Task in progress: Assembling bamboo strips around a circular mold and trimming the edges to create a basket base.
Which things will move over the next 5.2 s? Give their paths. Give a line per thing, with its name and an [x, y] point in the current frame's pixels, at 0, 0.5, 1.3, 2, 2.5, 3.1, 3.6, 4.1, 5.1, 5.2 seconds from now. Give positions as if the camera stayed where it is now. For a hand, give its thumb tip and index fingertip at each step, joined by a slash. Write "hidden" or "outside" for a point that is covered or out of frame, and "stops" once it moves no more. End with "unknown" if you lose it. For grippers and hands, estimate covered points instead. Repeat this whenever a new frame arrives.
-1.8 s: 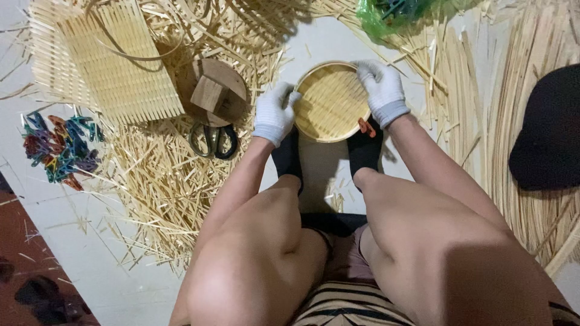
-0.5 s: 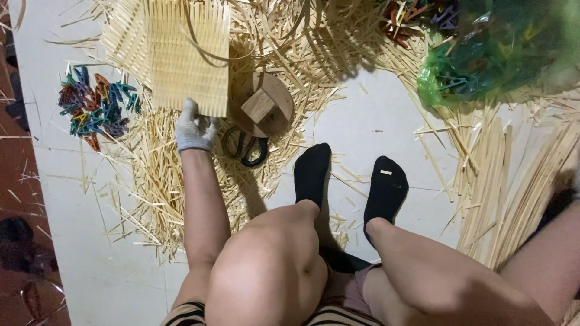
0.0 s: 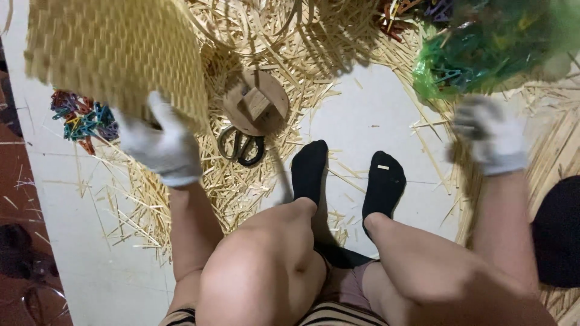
woven bamboo mat: [113, 54] [369, 94] [342, 137] [350, 129] stops
round wooden mold with block handle: [256, 102] [256, 102] [344, 141] [348, 135] [348, 133] [348, 134] [348, 133] [347, 133] [345, 142] [346, 139]
left hand: [148, 94]/[113, 69] [301, 145]/[284, 109] [342, 157]/[342, 120] [346, 152]/[346, 115] [346, 148]/[345, 112] [347, 148]/[345, 112] [347, 149]/[345, 112] [347, 148]/[344, 112] [327, 131]/[327, 121] [304, 106]/[305, 98]
right hand: [480, 115]/[479, 111] [384, 134]/[381, 120] [374, 145]/[372, 141] [378, 139]/[372, 137] [378, 138]/[373, 139] [377, 139]/[373, 140] [378, 138]/[373, 140] [379, 138]/[371, 135] [365, 143]/[365, 133] [367, 142]/[363, 132]

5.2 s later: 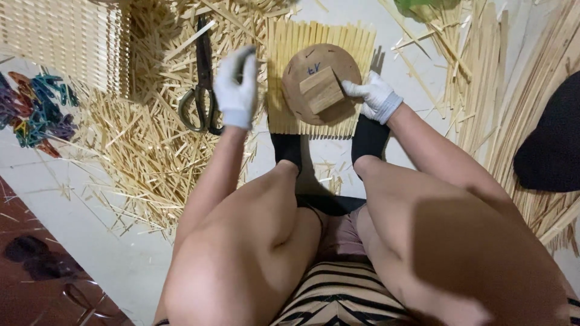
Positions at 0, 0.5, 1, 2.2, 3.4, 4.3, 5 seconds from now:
woven bamboo mat: [320, 79] [319, 81] [323, 80] [316, 68] [324, 62] [320, 63] [324, 68]
thin bamboo strip: [271, 76] [269, 78] [247, 80] [82, 155] hidden hidden hidden
left hand: [255, 60]/[254, 48] [264, 31]/[265, 33] [259, 25]/[256, 21] [131, 154]/[91, 143] [299, 116]/[319, 69] [301, 107]/[316, 75] [302, 96]/[319, 84]
right hand: [343, 85]/[338, 72] [343, 85]/[341, 70] [345, 84]/[342, 68] [327, 85]/[309, 85] [339, 113]/[331, 67] [344, 99]/[328, 72] [340, 94]/[371, 35]

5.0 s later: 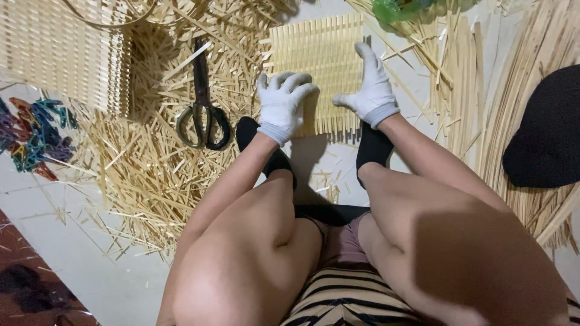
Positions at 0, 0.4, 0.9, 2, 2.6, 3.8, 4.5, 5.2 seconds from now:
bamboo hoop: [109, 5] [109, 5] [109, 5] [109, 5] [109, 5] [109, 5] [264, 91] [317, 80]
left hand: [298, 101]/[313, 89] [298, 101]/[311, 86] [312, 98]/[317, 78] [326, 121]/[322, 84] [317, 112]/[316, 78] [274, 63]/[263, 58] [238, 59]/[241, 55] [279, 83]/[274, 64]
right hand: [334, 99]/[360, 43] [333, 104]/[360, 44] [331, 107]/[324, 71] [303, 61]/[298, 35] [329, 76]/[338, 49] [342, 89]/[319, 79] [304, 86]/[301, 60] [354, 76]/[361, 61]

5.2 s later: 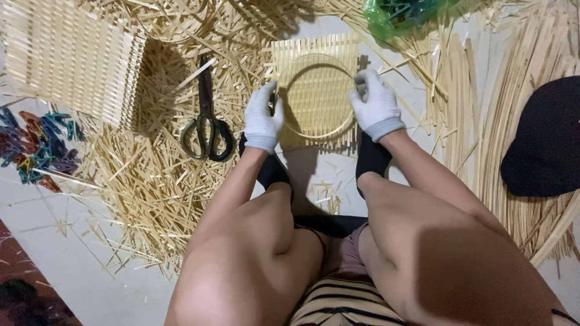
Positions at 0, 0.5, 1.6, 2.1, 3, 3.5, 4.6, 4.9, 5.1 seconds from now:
woven bamboo mat: [315, 91] [315, 91] [313, 117] [315, 116] [310, 114] [310, 112] [317, 131] [327, 121] [322, 130]
bamboo hoop: [316, 96] [314, 90] [315, 118] [316, 118] [309, 113] [309, 110] [321, 125] [332, 122] [324, 136]
left hand: [280, 99]/[275, 81] [279, 96]/[273, 79] [282, 115]/[277, 92] [282, 116]/[278, 93] [300, 80]/[304, 70] [300, 75]/[304, 66] [318, 153]/[316, 163] [298, 117]/[295, 121] [306, 102]/[300, 103]
right hand: [351, 91]/[358, 78] [347, 86]/[351, 67] [350, 106]/[352, 90] [350, 111]/[350, 95] [314, 76]/[326, 61] [311, 61]/[319, 73] [276, 93]/[297, 103] [341, 68]/[341, 75] [354, 113]/[360, 116]

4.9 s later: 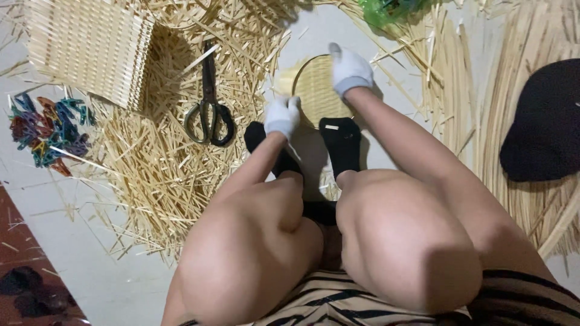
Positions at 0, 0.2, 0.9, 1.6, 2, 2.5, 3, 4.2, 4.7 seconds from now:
woven bamboo mat: [322, 91] [320, 105] [317, 110] [318, 112] [320, 110] [311, 81] [314, 80] [325, 81] [316, 34]
round wooden mold with block handle: hidden hidden hidden hidden hidden hidden hidden [324, 81] [315, 36]
bamboo hoop: [326, 92] [322, 109] [317, 111] [318, 112] [320, 110] [311, 81] [314, 79] [325, 82] [316, 36]
left hand: [296, 97]/[294, 103] [303, 80]/[297, 84] [305, 82]/[306, 76] [296, 87]/[295, 84] [295, 88]/[298, 89] [281, 89]/[279, 74] [286, 88]/[286, 64] [278, 126]/[272, 110] [269, 129]/[269, 113]
right hand: [333, 42]/[335, 55] [350, 92]/[357, 99] [326, 79]/[320, 71] [315, 67]/[321, 70] [317, 66]/[320, 73] [347, 47]/[346, 46] [342, 56]/[336, 48] [337, 111]/[342, 97] [301, 64]/[309, 11]

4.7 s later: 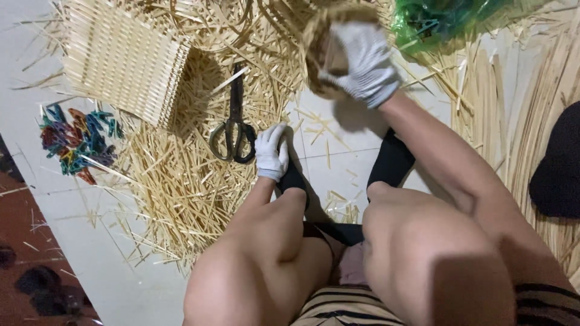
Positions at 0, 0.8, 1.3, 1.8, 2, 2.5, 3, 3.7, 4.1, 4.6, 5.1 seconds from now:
woven bamboo mat: [343, 50] [341, 99] [344, 103] [358, 89] [359, 95] [390, 178] [352, 159] [282, 173] [229, 153] [276, 111] [268, 116]
round wooden mold with block handle: [341, 52] [340, 101] [342, 103] [356, 89] [357, 95] [389, 177] [351, 158] [270, 159] [215, 142] [261, 109] [256, 111]
bamboo hoop: [343, 52] [341, 101] [344, 104] [358, 90] [358, 96] [390, 179] [352, 160] [285, 176] [231, 156] [279, 113] [270, 117]
large black scissors: [236, 120] [236, 120] [236, 120] [236, 120] [239, 132] [264, 279] [199, 310] [271, 143] [288, 132] [278, 131] [284, 128]
left hand: [282, 138]/[283, 122] [323, 84]/[313, 71] [232, 102]/[229, 93] [225, 153]/[205, 146] [240, 148]/[219, 139] outside [226, 215]/[202, 209] [284, 142]/[268, 134] [303, 136]/[289, 131] [294, 135]/[284, 129] [297, 134]/[287, 130]
right hand: [322, 77]/[337, 26] [325, 121]/[329, 82] [322, 122]/[329, 84] [319, 108]/[335, 64] [323, 87]/[345, 46] [414, 142]/[417, 131] [365, 103]/[362, 102] [361, 111]/[362, 91] [361, 101]/[348, 87] [355, 95]/[361, 55] [358, 96]/[362, 62]

